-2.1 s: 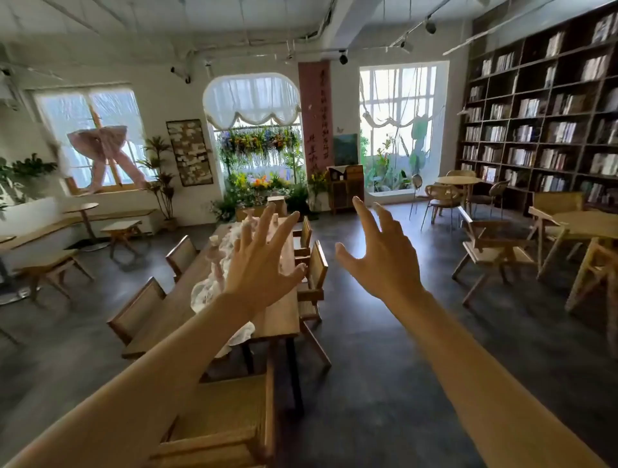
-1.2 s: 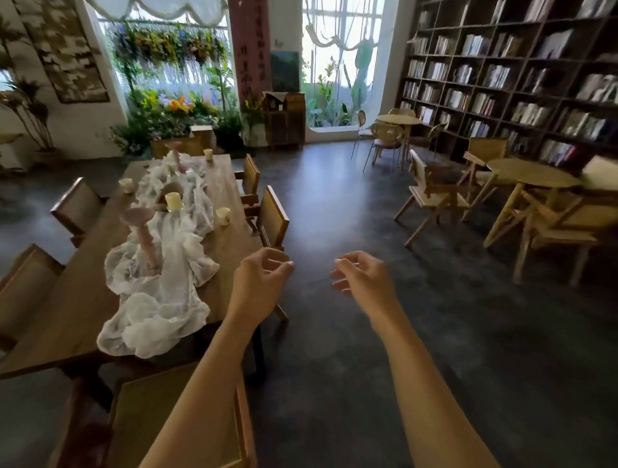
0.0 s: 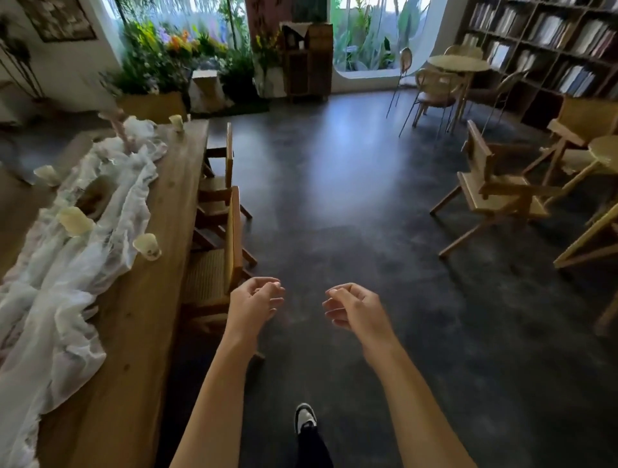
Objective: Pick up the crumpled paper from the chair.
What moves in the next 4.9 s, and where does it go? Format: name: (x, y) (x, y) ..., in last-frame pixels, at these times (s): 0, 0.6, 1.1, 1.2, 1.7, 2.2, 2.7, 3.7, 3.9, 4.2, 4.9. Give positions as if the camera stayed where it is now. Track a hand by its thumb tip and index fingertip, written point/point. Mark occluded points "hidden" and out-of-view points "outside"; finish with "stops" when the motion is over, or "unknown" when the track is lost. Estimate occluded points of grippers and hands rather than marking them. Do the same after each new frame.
wooden cane armchair: (218, 174) (218, 174) (218, 174) (218, 174) (218, 174) (221, 161) (224, 177) (230, 173) (237, 171) (244, 169) (243, 170)
left hand: (274, 282)/(280, 282) (267, 181)/(270, 183) (264, 135)/(266, 138) (257, 133)/(259, 136) (226, 131)/(228, 132) (219, 131)/(217, 136) (235, 143)/(225, 154) (248, 151)/(247, 152) (260, 151)/(257, 151) (269, 149)/(265, 151) (245, 139)/(244, 142)
right hand: (331, 292)/(326, 298) (302, 182)/(299, 186) (287, 133)/(286, 136) (281, 130)/(279, 132) (244, 124)/(243, 126) (226, 133)/(222, 135) (235, 140)/(226, 147) (249, 137)/(245, 143) (258, 134)/(254, 140) (266, 134)/(263, 140) (244, 141)/(246, 146)

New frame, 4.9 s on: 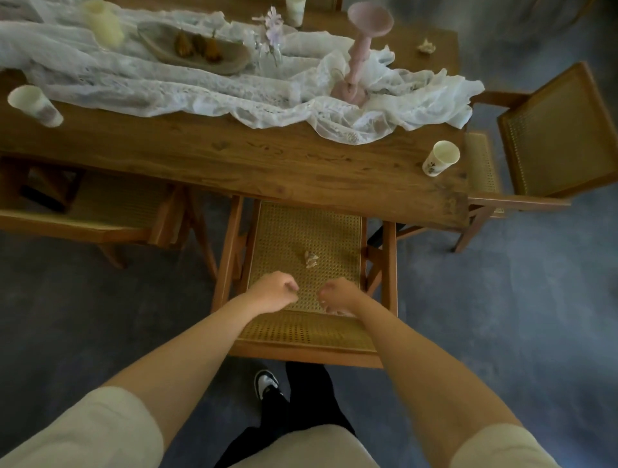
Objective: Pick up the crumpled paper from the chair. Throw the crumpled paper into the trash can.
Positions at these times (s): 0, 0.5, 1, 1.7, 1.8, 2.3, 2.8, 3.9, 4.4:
crumpled beige paper: (311, 259) (311, 259) (309, 258) (272, 266) (257, 281) (229, 363) (258, 394) hidden hidden
left hand: (298, 296)/(300, 293) (288, 254)/(291, 255) (279, 252)/(283, 252) (258, 252)/(262, 255) (244, 261)/(252, 268) (232, 356)/(243, 346) (261, 372)/(267, 382) (271, 339)/(267, 333) (269, 309)/(261, 305)
right hand: (324, 296)/(321, 298) (314, 254)/(314, 254) (306, 247)/(309, 260) (278, 272)/(275, 267) (264, 288)/(260, 284) (224, 371)/(212, 370) (319, 384)/(314, 383) (330, 341)/(335, 338) (331, 316)/(339, 313)

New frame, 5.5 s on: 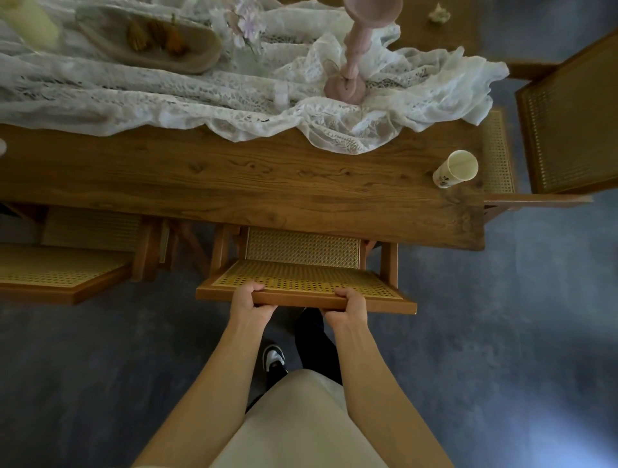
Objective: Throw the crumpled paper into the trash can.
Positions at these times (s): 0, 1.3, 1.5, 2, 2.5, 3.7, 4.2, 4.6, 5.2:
wooden cane armchair: (305, 270) (299, 255) (299, 255) (299, 255) (299, 255) hidden hidden hidden hidden
left hand: (268, 286)/(255, 281) (311, 339)/(357, 362) (358, 357)/(397, 374) (525, 359)/(530, 360) (613, 303)/(609, 303) outside outside outside outside
right hand: (329, 292)/(337, 291) (328, 338)/(320, 344) (391, 344)/(377, 363) (608, 372)/(596, 402) outside outside outside outside outside

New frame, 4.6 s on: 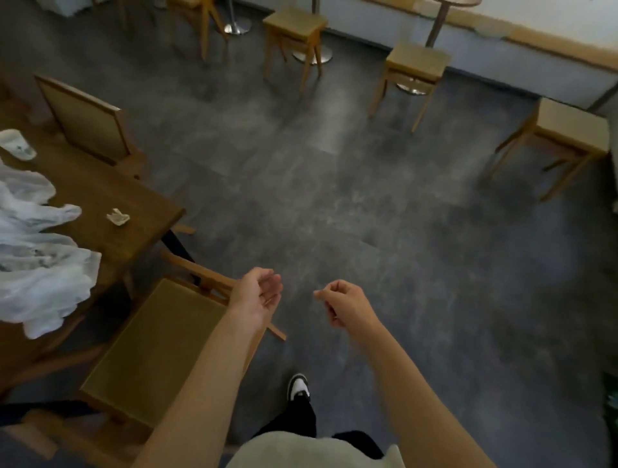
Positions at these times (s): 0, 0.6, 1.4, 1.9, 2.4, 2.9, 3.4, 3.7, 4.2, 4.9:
crumpled beige paper: hidden (305, 193) (229, 151) (168, 155) hidden hidden hidden hidden hidden hidden
crumpled beige paper: (118, 217) (118, 217) (118, 217) (116, 216) (129, 194) (132, 142) (134, 95) (129, 62) (92, 30) (35, 24)
left hand: (271, 273)/(277, 273) (249, 202)/(254, 201) (164, 192)/(167, 194) (118, 204)/(102, 208) (120, 185)/(115, 187) (118, 129)/(117, 130) (109, 89)/(114, 94) (111, 59)/(114, 63) (76, 35)/(78, 36) outside/(17, 16)
right hand: (313, 294)/(325, 298) (290, 186)/(293, 185) (213, 154)/(215, 151) (152, 159)/(153, 159) (142, 167)/(140, 163) (121, 146)/(117, 143) (123, 93)/(128, 92) (118, 58)/(123, 55) (77, 24)/(82, 23) (6, 15)/(8, 26)

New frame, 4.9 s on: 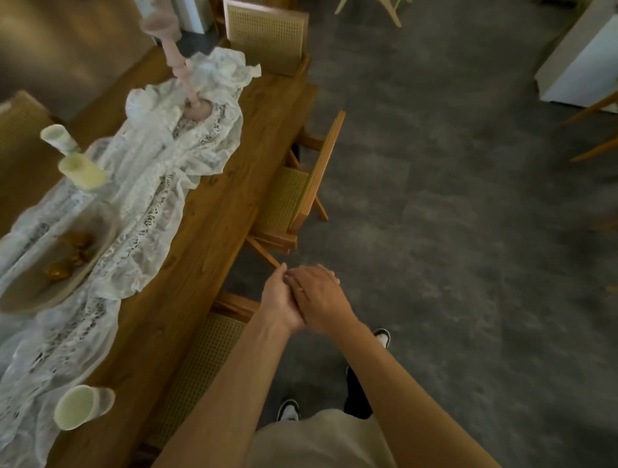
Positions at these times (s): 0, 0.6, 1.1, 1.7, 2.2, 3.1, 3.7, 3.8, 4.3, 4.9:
wooden cane armchair: (293, 193) (293, 193) (293, 193) (302, 182) (305, 188) (313, 190) (341, 200) (346, 203) (349, 204) (341, 212)
crumpled beige paper: (340, 292) (347, 186) hidden hidden hidden hidden hidden hidden hidden hidden
left hand: (292, 267)/(323, 274) (337, 186)/(349, 182) (298, 165)/(304, 165) (315, 173)/(306, 189) (315, 196)/(308, 194) (341, 199)/(334, 192) (393, 212)/(384, 206) (400, 217)/(390, 209) (414, 204)/(392, 209) (367, 209)/(372, 210)
right hand: (290, 286)/(284, 284) (340, 198)/(327, 186) (330, 151)/(324, 153) (335, 161)/(315, 161) (335, 147)/(317, 158) (353, 145)/(340, 157) (396, 154)/(386, 166) (402, 156)/(393, 168) (401, 165)/(396, 171) (373, 184)/(374, 184)

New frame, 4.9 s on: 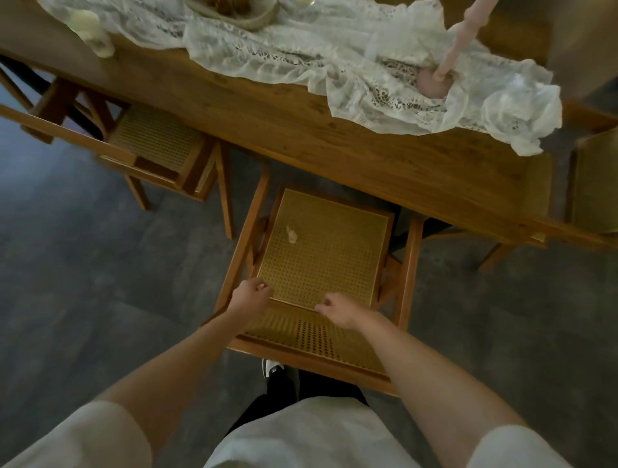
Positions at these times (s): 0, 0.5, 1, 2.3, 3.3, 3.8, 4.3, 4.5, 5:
wooden cane armchair: (317, 285) (317, 285) (317, 285) (317, 285) (317, 285) (318, 277) (317, 275) (317, 275) (321, 260)
crumpled beige paper: hidden hidden (282, 246) hidden (277, 379) (247, 365) (258, 344) (256, 344) (257, 318)
left hand: (269, 290)/(270, 298) (287, 243)/(291, 244) (276, 234)/(286, 237) (294, 226)/(299, 236) (291, 343)/(284, 359) (250, 321)/(251, 331) (260, 328)/(260, 320) (262, 332)/(260, 318) (266, 298)/(261, 287)
right hand: (314, 306)/(324, 313) (314, 244)/(314, 249) (291, 228)/(297, 228) (292, 241)/(292, 236) (341, 348)/(340, 358) (356, 351)/(343, 356) (345, 348)/(350, 351) (340, 352)/(352, 352) (346, 323)/(355, 319)

